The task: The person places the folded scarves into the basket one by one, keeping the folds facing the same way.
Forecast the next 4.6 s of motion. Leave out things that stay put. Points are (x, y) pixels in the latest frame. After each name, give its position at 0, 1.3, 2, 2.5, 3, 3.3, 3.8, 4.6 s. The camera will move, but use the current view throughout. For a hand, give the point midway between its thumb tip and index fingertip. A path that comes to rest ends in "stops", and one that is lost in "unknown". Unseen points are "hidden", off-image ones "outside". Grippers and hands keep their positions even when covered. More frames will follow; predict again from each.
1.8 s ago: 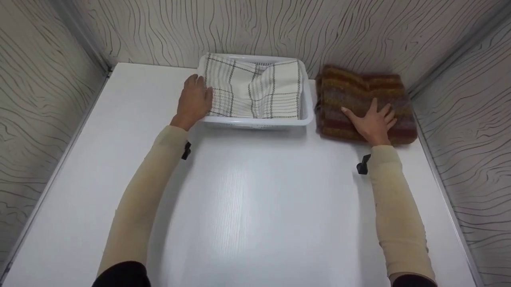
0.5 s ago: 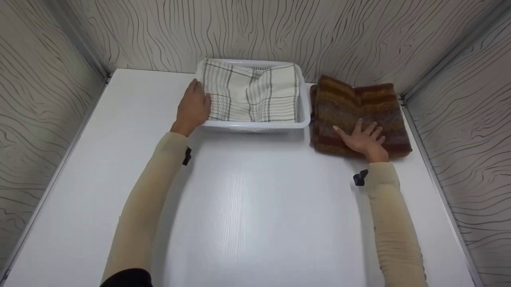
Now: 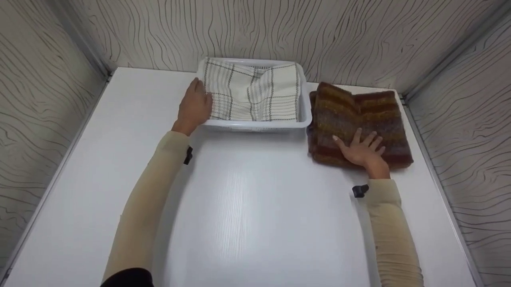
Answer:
brown and mustard striped folded scarf: (359, 128) (356, 131) (355, 138) (354, 146) (353, 155) stops
right hand: (354, 140) (386, 133) (382, 143) (382, 152) (383, 162) (383, 164) (370, 145) (325, 118)

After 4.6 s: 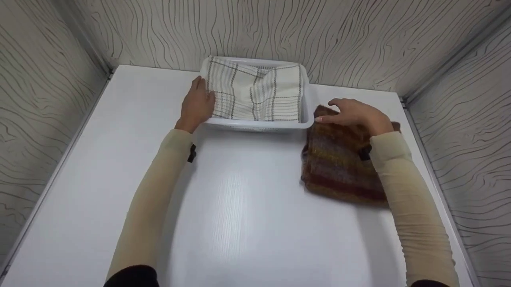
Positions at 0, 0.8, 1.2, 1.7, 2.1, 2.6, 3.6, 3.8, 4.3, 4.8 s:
brown and mustard striped folded scarf: (354, 158) (354, 158) (355, 158) (355, 162) (357, 167) (358, 174) (359, 176) (359, 176) (358, 178) (355, 181)
right hand: (328, 119) (325, 128) (324, 129) (321, 137) (320, 142) (320, 150) (382, 142) (390, 151) (383, 164) (383, 167)

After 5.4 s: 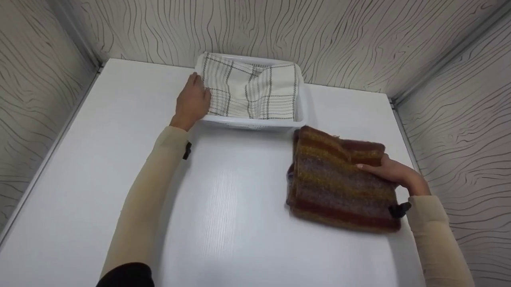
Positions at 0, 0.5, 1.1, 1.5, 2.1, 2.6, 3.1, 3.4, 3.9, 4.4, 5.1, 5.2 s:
brown and mustard striped folded scarf: (343, 180) (344, 180) (343, 180) (343, 180) (343, 180) (339, 182) (328, 183) (318, 183) (306, 184) (296, 183) (287, 182) (287, 182)
left hand: (209, 88) (203, 84) (242, 130) (274, 173) (303, 204) (295, 203) (284, 203) (275, 205) (262, 208) (251, 207) (240, 207) (240, 204)
right hand: (374, 167) (380, 164) (384, 154) (381, 155) (380, 157) (375, 159) (366, 160) (358, 160) (347, 159) (338, 158) (330, 155) (333, 155)

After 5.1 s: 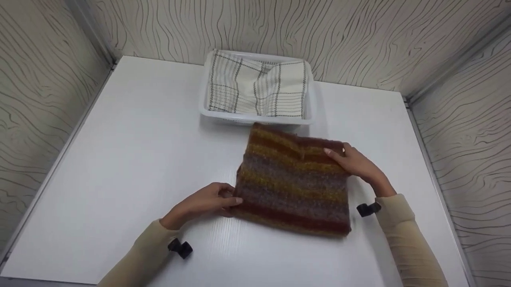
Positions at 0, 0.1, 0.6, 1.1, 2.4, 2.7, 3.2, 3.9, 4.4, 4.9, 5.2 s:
brown and mustard striped folded scarf: (294, 180) (294, 180) (293, 179) (293, 179) (264, 176) stops
left hand: (246, 204) (246, 201) (248, 169) (257, 170) (228, 173) (224, 171) (222, 171) (221, 175) (226, 173) (227, 173) (231, 180)
right hand: (338, 154) (341, 154) (349, 171) (344, 186) (315, 175) (314, 174) (311, 180) (317, 184) stops

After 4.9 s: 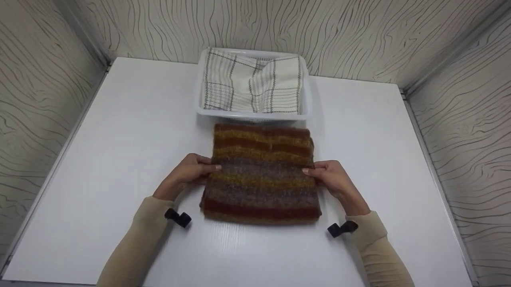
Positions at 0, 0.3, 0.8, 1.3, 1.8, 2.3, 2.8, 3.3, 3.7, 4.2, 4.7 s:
brown and mustard striped folded scarf: (262, 174) (262, 175) (263, 175) (264, 175) (263, 174) (264, 171) (265, 167) (266, 161) (269, 154) stops
left hand: (224, 171) (229, 178) (221, 176) (222, 175) (224, 172) (224, 169) (220, 160) (220, 158) (215, 145) (219, 151) (217, 145)
right hand: (316, 180) (312, 180) (312, 180) (319, 181) (324, 180) (326, 177) (324, 172) (333, 166) (335, 158) (332, 154) (332, 154)

